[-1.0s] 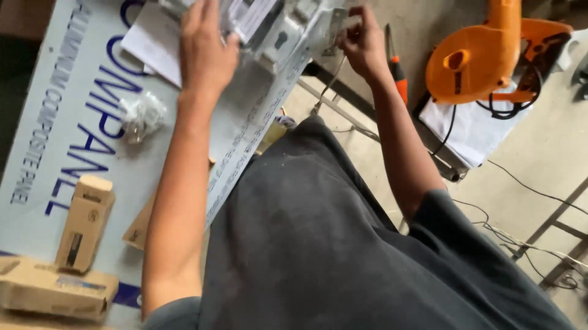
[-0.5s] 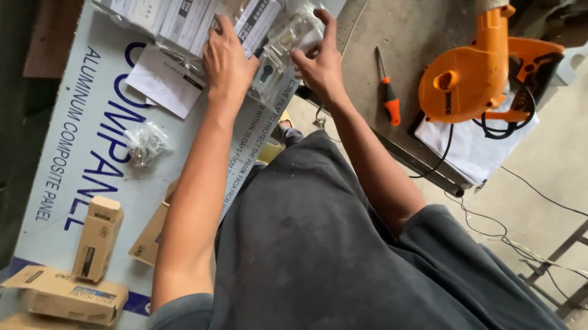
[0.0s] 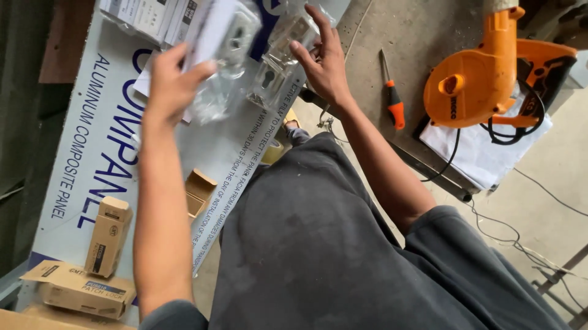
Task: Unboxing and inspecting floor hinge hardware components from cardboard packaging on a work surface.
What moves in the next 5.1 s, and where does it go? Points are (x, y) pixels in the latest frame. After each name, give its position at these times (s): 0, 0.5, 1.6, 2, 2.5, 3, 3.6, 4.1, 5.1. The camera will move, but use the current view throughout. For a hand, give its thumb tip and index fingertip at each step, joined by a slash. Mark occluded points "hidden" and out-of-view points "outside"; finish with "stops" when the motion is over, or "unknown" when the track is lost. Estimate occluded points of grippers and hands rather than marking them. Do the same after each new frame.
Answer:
plastic-wrapped metal patch lock with white leaflet: (219, 50) (186, 159) (95, 287) (76, 270) (129, 235) (87, 302) (50, 301) outside (163, 214)
metal strike box in clear plastic bag: (285, 57) (273, 66) stops
left hand: (215, 68)/(211, 52) (187, 185)/(196, 191) (123, 272)/(61, 285) (100, 270)/(42, 273) (147, 250)/(93, 238) outside/(38, 317) outside/(32, 276) outside/(43, 323) (166, 228)/(123, 203)
right hand: (294, 44)/(309, 9) (218, 165)/(203, 122) (154, 253)/(76, 237) (135, 226)/(85, 212) (164, 198)/(150, 173) (137, 226)/(126, 199) (125, 276)/(41, 220) outside/(116, 247) (195, 210)/(179, 175)

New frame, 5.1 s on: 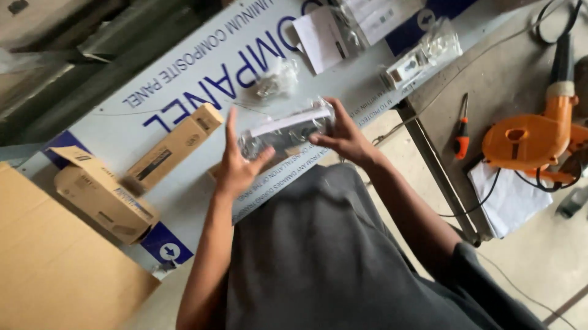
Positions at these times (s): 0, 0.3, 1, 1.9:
plastic-wrapped metal patch lock with white leaflet: (285, 131) (259, 58) (245, 53) (245, 53)
left hand: (275, 147)/(239, 109) (235, 84)/(226, 57) (276, 176)/(254, 127) (274, 106)/(268, 91)
right hand: (308, 142)/(311, 104) (279, 68)/(282, 32) (277, 82)/(272, 69) (289, 101)/(291, 61)

